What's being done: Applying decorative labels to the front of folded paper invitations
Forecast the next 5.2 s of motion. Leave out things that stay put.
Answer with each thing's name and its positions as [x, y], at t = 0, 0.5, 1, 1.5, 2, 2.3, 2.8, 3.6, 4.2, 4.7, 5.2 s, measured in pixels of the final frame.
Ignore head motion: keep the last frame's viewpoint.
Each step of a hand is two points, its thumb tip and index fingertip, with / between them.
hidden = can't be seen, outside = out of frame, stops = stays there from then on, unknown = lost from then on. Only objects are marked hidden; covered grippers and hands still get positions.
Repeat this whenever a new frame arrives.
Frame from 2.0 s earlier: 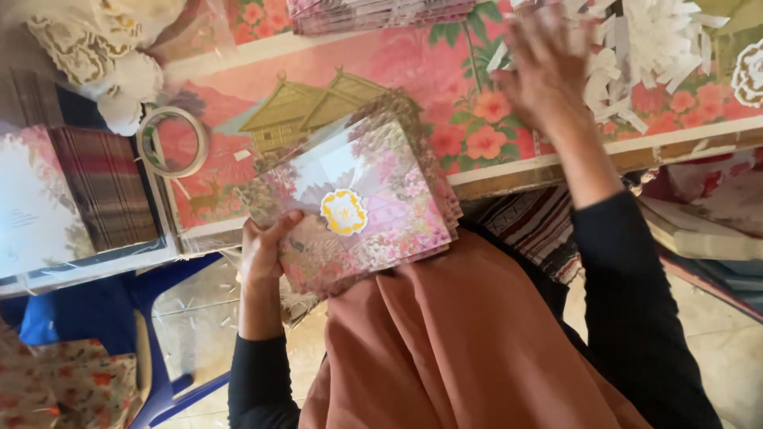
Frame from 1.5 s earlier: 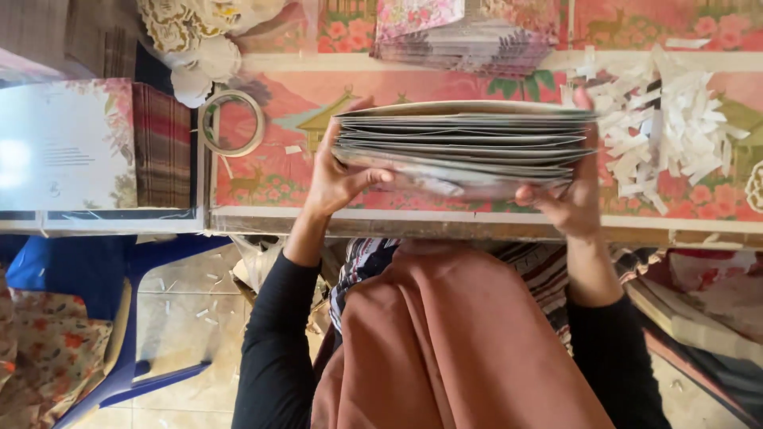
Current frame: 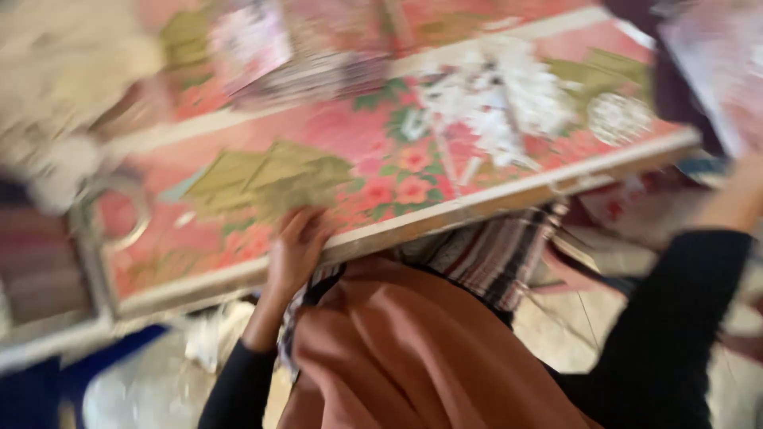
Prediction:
bunch of white scalloped labels: hidden hidden outside outside [3, 57] [82, 119] [149, 141] [163, 148] stops
folded floral invitation: hidden hidden [290, 22] [294, 12] [286, 30] [320, 181] [332, 188] [322, 179] [331, 193] stops
white and gold monogram label: hidden hidden hidden hidden hidden hidden hidden [176, 203] [194, 233] [278, 205] [316, 193]
left hand: [329, 224]/[324, 206] [81, 160]/[71, 136] [79, 114]/[0, 78] [38, 108]/outside outside [86, 148]/[92, 122] [147, 154]/[94, 156] [205, 209]/[153, 200] [192, 233]/[166, 234] [280, 214]/[248, 197] [331, 207]/[329, 207]

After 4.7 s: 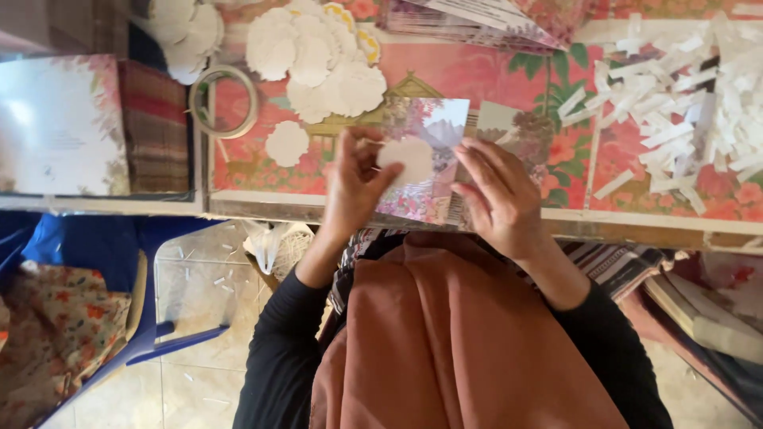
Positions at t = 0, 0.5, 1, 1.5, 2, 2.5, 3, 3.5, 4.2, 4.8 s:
white and gold monogram label: [405, 160] [455, 164] [485, 167] [496, 152] [462, 163] [459, 166] [457, 161] [457, 161] hidden hidden
white and gold monogram label: [286, 143] [286, 143] [286, 143] [286, 143] [286, 143] [286, 143] [291, 140] [316, 147] [470, 185] [492, 176]
left hand: [398, 168]/[375, 138] [456, 180]/[454, 179] [473, 175]/[467, 185] [444, 154]/[444, 130] [447, 166]/[433, 173] [448, 172]/[424, 181] [317, 148]/[264, 131] [320, 156]/[302, 144] [467, 188]/[461, 179] [491, 188]/[492, 186]
right hand: [449, 186]/[455, 153] [462, 161]/[470, 144] [546, 136]/[553, 128] [494, 161]/[512, 160] [474, 162]/[486, 144] [464, 164]/[477, 149] unknown

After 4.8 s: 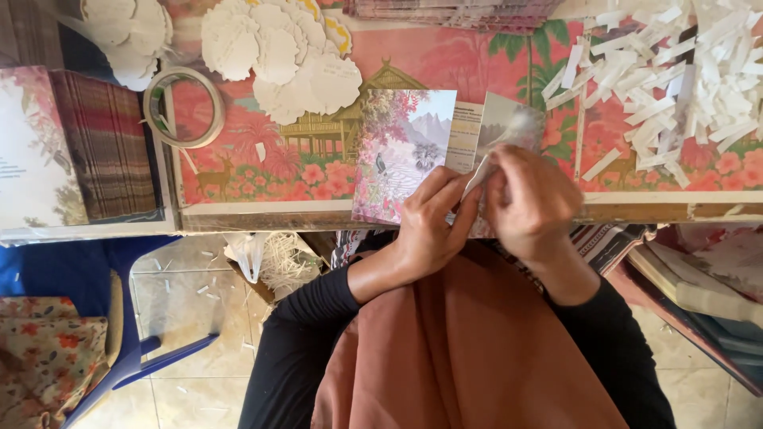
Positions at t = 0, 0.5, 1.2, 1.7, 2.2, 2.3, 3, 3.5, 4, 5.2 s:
folded floral invitation: [451, 160] [448, 160] [443, 165] [444, 166] [449, 167] [444, 180] [448, 178] hidden hidden hidden
folded floral invitation: hidden hidden hidden hidden hidden [453, 75] outside [443, 184] stops
white and gold monogram label: [479, 174] [480, 151] [442, 173] [442, 175] [442, 174] [442, 174] [442, 174] hidden hidden hidden
white and gold monogram label: hidden hidden hidden hidden hidden hidden hidden hidden [277, 85] [486, 169]
left hand: [479, 186]/[480, 185] [452, 166]/[440, 140] [427, 170]/[413, 175] [429, 175]/[425, 164] [429, 178]/[428, 159] [428, 177]/[427, 158] [431, 181]/[428, 160] [348, 105]/[307, 67] [273, 86]/[257, 74] [476, 190]/[475, 186]
right hand: [506, 152]/[503, 148] [492, 162]/[498, 158] [453, 173]/[463, 154] [454, 155]/[474, 122] unknown

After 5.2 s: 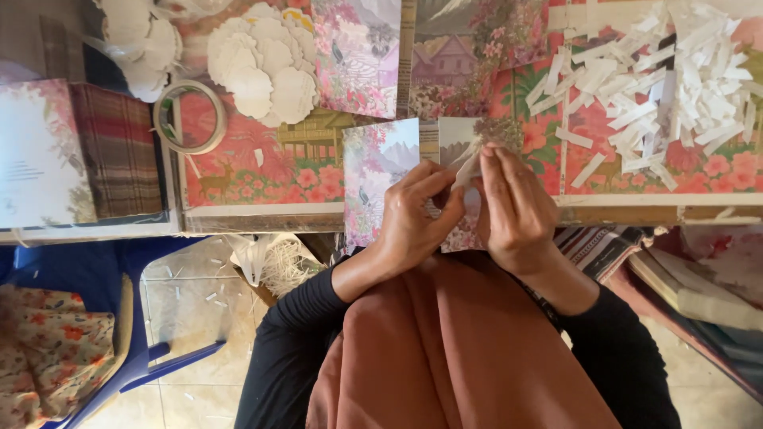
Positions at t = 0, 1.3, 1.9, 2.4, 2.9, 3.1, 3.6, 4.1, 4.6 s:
folded floral invitation: [411, 54] [411, 54] [411, 54] [411, 54] [404, 74] [413, 81] [431, 183] [425, 185] [425, 185]
white and gold monogram label: [466, 167] [467, 172] [433, 180] [428, 180] [430, 179] [430, 179] hidden hidden hidden
white and gold monogram label: hidden hidden hidden hidden hidden hidden [274, 94] [424, 175] [433, 179]
left hand: [460, 188]/[459, 185] [452, 187]/[452, 162] [408, 181]/[403, 188] [420, 184]/[398, 197] [424, 184]/[405, 177] [420, 180]/[401, 179] [286, 101]/[239, 98] [409, 178]/[406, 167] [433, 190]/[437, 178]
right hand: [476, 171]/[484, 153] [508, 163]/[537, 145] [446, 177]/[454, 161] [439, 175]/[444, 162] [488, 73]/[499, 79] [511, 105]/[514, 112] [505, 214]/[512, 207] [428, 185]/[439, 157] [432, 168]/[442, 160]

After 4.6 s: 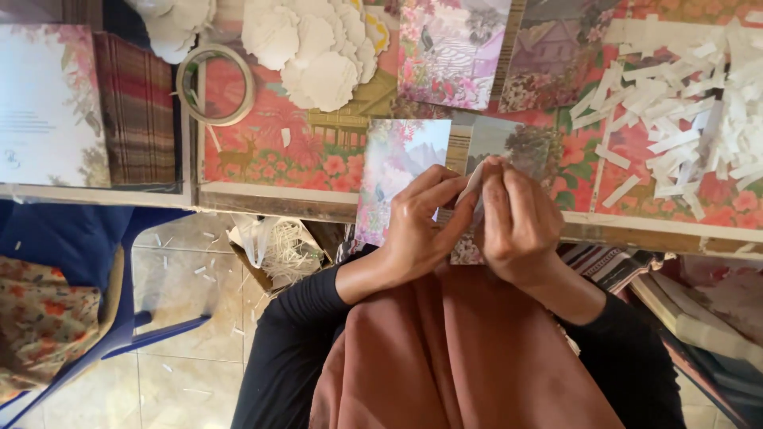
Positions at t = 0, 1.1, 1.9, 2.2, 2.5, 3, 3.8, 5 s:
folded floral invitation: [459, 185] [463, 185] [463, 179] [460, 182] [465, 180] [464, 208] hidden hidden
folded floral invitation: [503, 54] [503, 54] [503, 54] [503, 54] [491, 75] [474, 96] [454, 199] [446, 202]
white and gold monogram label: [473, 182] [491, 199] [455, 190] [455, 192] [455, 191] [455, 191] hidden hidden
white and gold monogram label: hidden hidden hidden hidden hidden hidden [322, 79] [481, 181]
left hand: [474, 195]/[480, 183] [430, 193]/[426, 169] [448, 188]/[425, 195] [446, 190]/[422, 189] [447, 189]/[424, 189] [441, 188]/[424, 178] [321, 73]/[308, 66] [461, 200]/[442, 201]
right hand: [482, 173]/[492, 166] [512, 193]/[509, 191] [462, 185]/[477, 179] [519, 135]/[557, 117] [561, 86]/[579, 86] [569, 141]/[576, 109] [517, 237]/[505, 202] [493, 166]/[498, 165]

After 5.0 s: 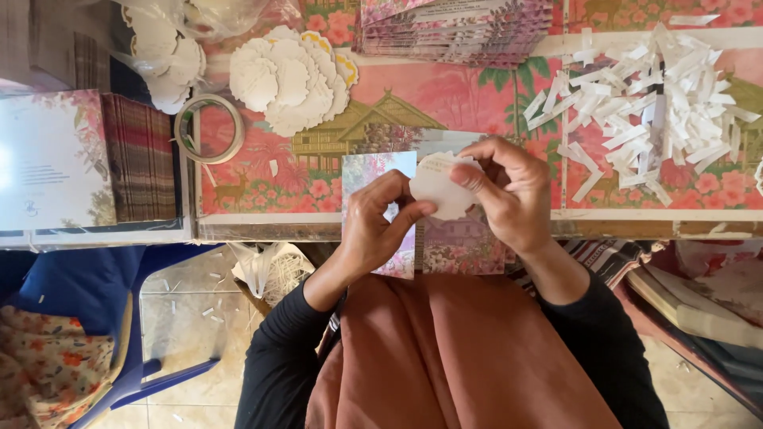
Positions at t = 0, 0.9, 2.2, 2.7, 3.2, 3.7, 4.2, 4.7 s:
folded floral invitation: [423, 214] [423, 214] [423, 214] [423, 214] [442, 201] stops
white and gold monogram label: [445, 185] [450, 193] [463, 196] [463, 200] [489, 182] [461, 194] [480, 192] [491, 181]
left hand: [429, 204]/[414, 207] [437, 224]/[430, 216] [438, 306]/[480, 211] [500, 404]/[602, 271] [453, 216]/[451, 192] [460, 208]/[462, 195] [467, 205]/[470, 192] [448, 203]/[442, 180]
right hand: [452, 170]/[458, 169] [474, 154]/[468, 163] [493, 184]/[488, 187] [489, 185]/[484, 189] [515, 167]/[507, 173] [466, 192]/[474, 178] [518, 178]/[513, 173] [487, 191]/[501, 188]

